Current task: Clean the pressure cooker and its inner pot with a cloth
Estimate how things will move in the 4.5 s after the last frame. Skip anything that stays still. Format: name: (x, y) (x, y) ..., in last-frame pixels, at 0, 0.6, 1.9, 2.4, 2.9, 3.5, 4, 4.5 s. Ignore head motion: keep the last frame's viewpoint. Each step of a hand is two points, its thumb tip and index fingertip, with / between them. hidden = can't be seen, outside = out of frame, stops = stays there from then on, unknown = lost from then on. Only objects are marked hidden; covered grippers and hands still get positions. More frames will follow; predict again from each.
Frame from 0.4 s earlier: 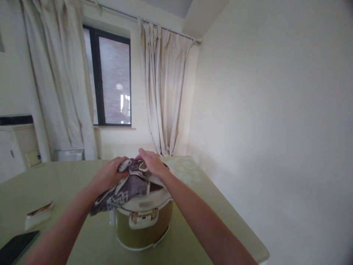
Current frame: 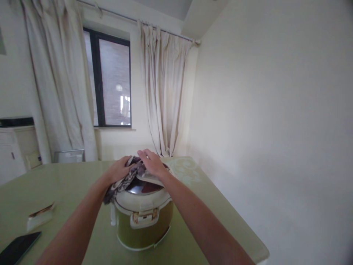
grey patterned cloth: (122, 183) (127, 179) (125, 186) (107, 215) (136, 221) (176, 229) (178, 182) (158, 182)
left hand: (137, 164)/(137, 161) (135, 163)/(138, 156) (136, 169)/(138, 161) (120, 188)/(121, 194) unknown
right hand: (138, 151)/(139, 157) (135, 153)/(139, 157) (137, 152)/(138, 155) (135, 154)/(141, 165) (134, 155)/(141, 166) (183, 239)/(181, 228) (177, 182)/(185, 169) (152, 177)/(156, 164)

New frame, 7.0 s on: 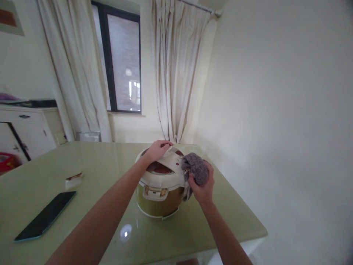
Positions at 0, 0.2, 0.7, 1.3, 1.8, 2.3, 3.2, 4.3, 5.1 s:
grey patterned cloth: (194, 171) (190, 178) (192, 158) (193, 170) (182, 153) (193, 175) (188, 174) (183, 168) (189, 153)
right hand: (191, 175)/(201, 163) (184, 183)/(197, 173) (188, 155)/(195, 148) (189, 170)/(201, 158) (174, 149)/(178, 140) (189, 175)/(198, 161) (186, 176)/(198, 162) (182, 171)/(190, 155) (184, 150)/(189, 144)

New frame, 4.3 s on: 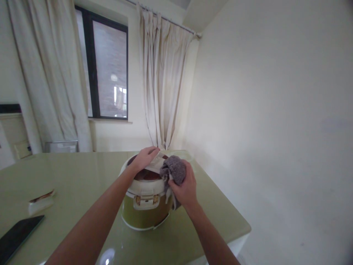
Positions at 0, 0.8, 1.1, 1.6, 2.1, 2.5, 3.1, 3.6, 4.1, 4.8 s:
grey patterned cloth: (173, 173) (178, 158) (171, 175) (179, 193) (171, 209) (169, 194) (154, 182) (148, 185) (146, 189) (155, 182)
right hand: (172, 177)/(179, 160) (174, 155)/(178, 149) (171, 177)/(180, 161) (180, 181)/(182, 176) (168, 212)/(179, 198) (164, 205)/(171, 186) (152, 187)/(144, 167) (148, 189)/(138, 170) (147, 192)/(134, 176) (160, 184)/(147, 176)

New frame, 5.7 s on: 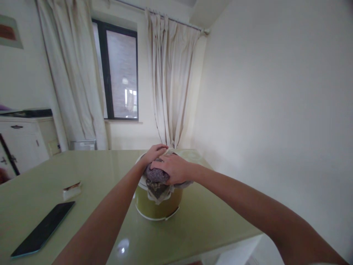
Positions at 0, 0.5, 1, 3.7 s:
grey patterned cloth: (159, 179) (156, 180) (160, 180) (148, 153)
left hand: (168, 149)/(169, 149) (168, 149)/(169, 149) (167, 149)/(169, 149) (148, 149)/(150, 146)
right hand: (165, 181)/(153, 169) (159, 185)/(149, 170) (164, 185)/(156, 171) (155, 149)/(155, 148)

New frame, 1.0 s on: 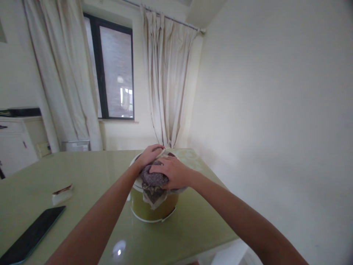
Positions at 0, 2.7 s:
grey patterned cloth: (156, 181) (144, 153)
left hand: (163, 149)/(165, 149) (144, 149)/(146, 145)
right hand: (160, 186)/(151, 172) (150, 149)/(151, 148)

